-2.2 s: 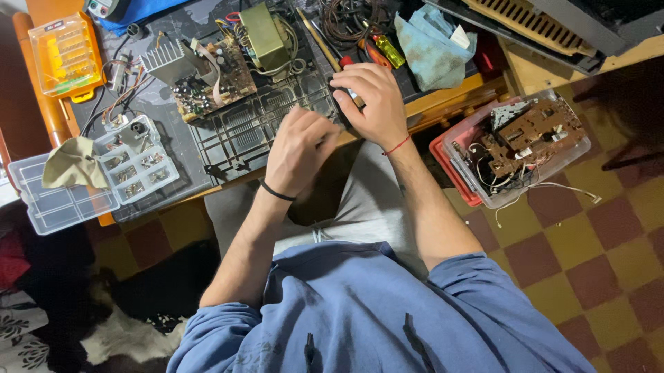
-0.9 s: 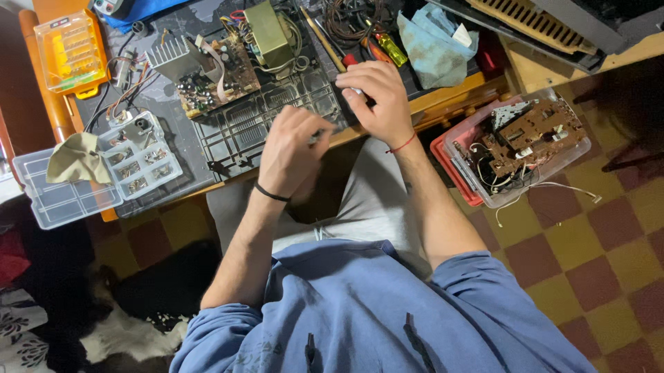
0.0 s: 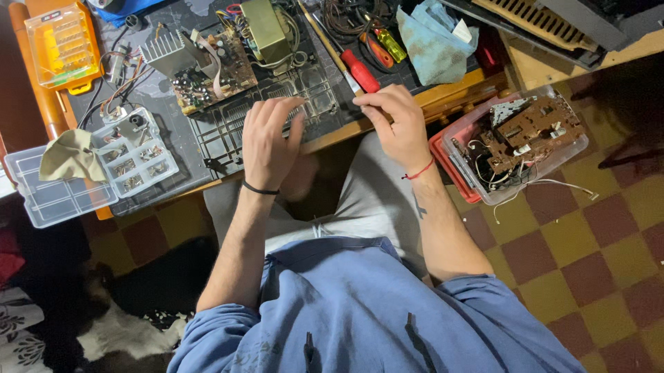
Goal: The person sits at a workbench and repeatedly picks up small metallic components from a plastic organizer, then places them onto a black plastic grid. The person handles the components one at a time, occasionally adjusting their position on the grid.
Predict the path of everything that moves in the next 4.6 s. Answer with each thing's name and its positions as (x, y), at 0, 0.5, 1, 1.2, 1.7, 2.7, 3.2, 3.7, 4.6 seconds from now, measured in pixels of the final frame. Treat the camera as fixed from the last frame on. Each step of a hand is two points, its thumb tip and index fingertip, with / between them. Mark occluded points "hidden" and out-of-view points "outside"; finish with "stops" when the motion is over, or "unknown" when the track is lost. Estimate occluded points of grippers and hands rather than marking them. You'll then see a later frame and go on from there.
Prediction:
small cotton swab: (359, 104) (334, 104) (331, 111) (327, 112) (325, 113) (328, 108) (343, 110) (336, 105) (338, 105)
right hand: (362, 104)/(355, 101) (340, 102)/(338, 104) (335, 104)/(335, 107) (333, 105)/(332, 111) (330, 104)/(330, 111) (332, 99)/(332, 103) (347, 103)/(346, 104) stops

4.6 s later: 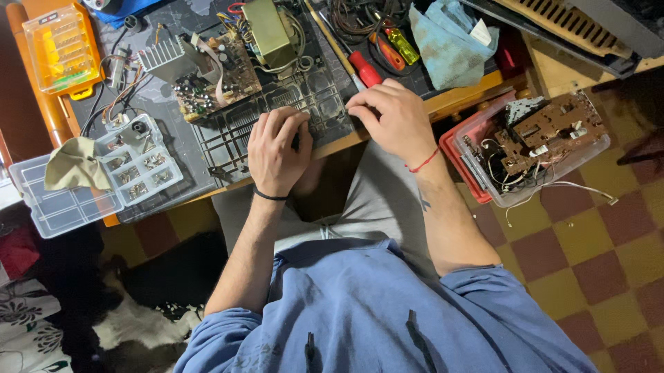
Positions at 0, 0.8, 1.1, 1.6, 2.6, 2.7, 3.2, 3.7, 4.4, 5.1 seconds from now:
small cotton swab: (344, 112) (346, 110) (351, 112) (350, 126) (345, 125) (343, 124) (343, 134) (341, 129) (334, 139) (329, 151)
left hand: (302, 123)/(306, 119) (302, 122)/(305, 120) (300, 123)/(305, 119) (300, 123)/(304, 120) (301, 122)/(303, 121) (300, 122)/(303, 120) (300, 123)/(303, 121) (300, 124)/(303, 122) (292, 123)/(301, 119) (297, 161)/(308, 153)
right hand: (350, 109)/(352, 108) (349, 110)/(352, 108) (353, 110)/(356, 108) (352, 124)/(358, 123) (349, 122)/(352, 122) (346, 123)/(349, 123) (351, 132)/(352, 134) (352, 129)/(351, 131) (342, 139)/(341, 141) (340, 147)/(337, 149)

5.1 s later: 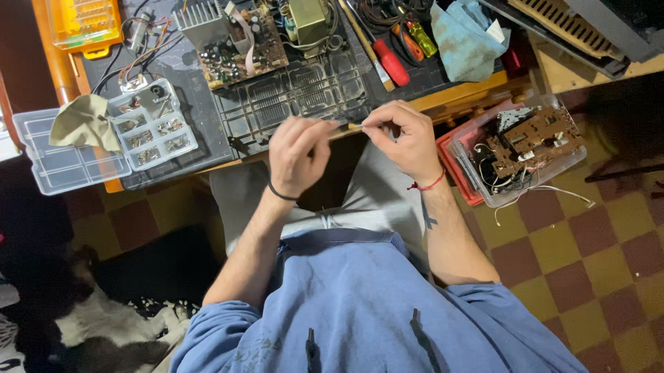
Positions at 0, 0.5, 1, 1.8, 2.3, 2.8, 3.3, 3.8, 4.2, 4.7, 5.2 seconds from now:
small cotton swab: (357, 126) (325, 155) (286, 142) (257, 132) (251, 142) (250, 147) (250, 146) (250, 147) (248, 145) (249, 144) (250, 156)
left hand: (325, 133)/(338, 125) (318, 153)/(322, 149) (247, 129)/(255, 132) (214, 115)/(221, 100) (211, 112)/(217, 98) (217, 110)/(218, 97) (217, 111)/(220, 100) (217, 112)/(220, 100) (215, 113)/(219, 100) (220, 111)/(217, 100) (221, 110)/(216, 100)
right hand: (367, 123)/(365, 124) (327, 152)/(324, 151) (289, 136)/(288, 137) (260, 128)/(260, 127) (250, 139)/(252, 136) (248, 141)/(251, 142) (252, 146)/(257, 145) (250, 144)/(255, 143) (248, 143)/(254, 142) (249, 143)/(255, 142) (255, 152)/(260, 152)

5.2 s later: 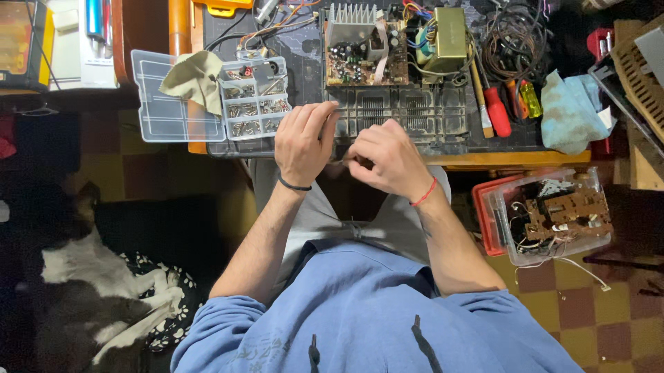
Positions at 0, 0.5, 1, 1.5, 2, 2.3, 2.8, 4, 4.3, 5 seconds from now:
small cotton swab: (341, 162) (344, 156) (346, 154) (361, 150) (358, 153) (360, 151) (363, 150) (366, 155) (373, 149) (375, 150)
right hand: (348, 159)/(353, 161) (347, 155)/(354, 154) (351, 153)/(354, 151) (371, 150)/(366, 152) (365, 153)/(361, 154) (356, 152)/(340, 143) (370, 152)/(355, 127) (368, 157)/(355, 140) (379, 153)/(367, 135) (381, 153)/(369, 135)

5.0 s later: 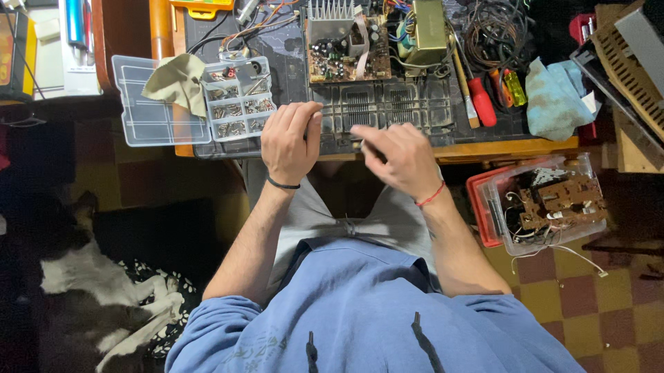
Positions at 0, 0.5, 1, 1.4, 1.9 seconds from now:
right hand: (367, 147)/(353, 130) (361, 140)/(353, 125) (361, 139)/(353, 128) (356, 149)/(348, 138) (378, 145)/(372, 137)

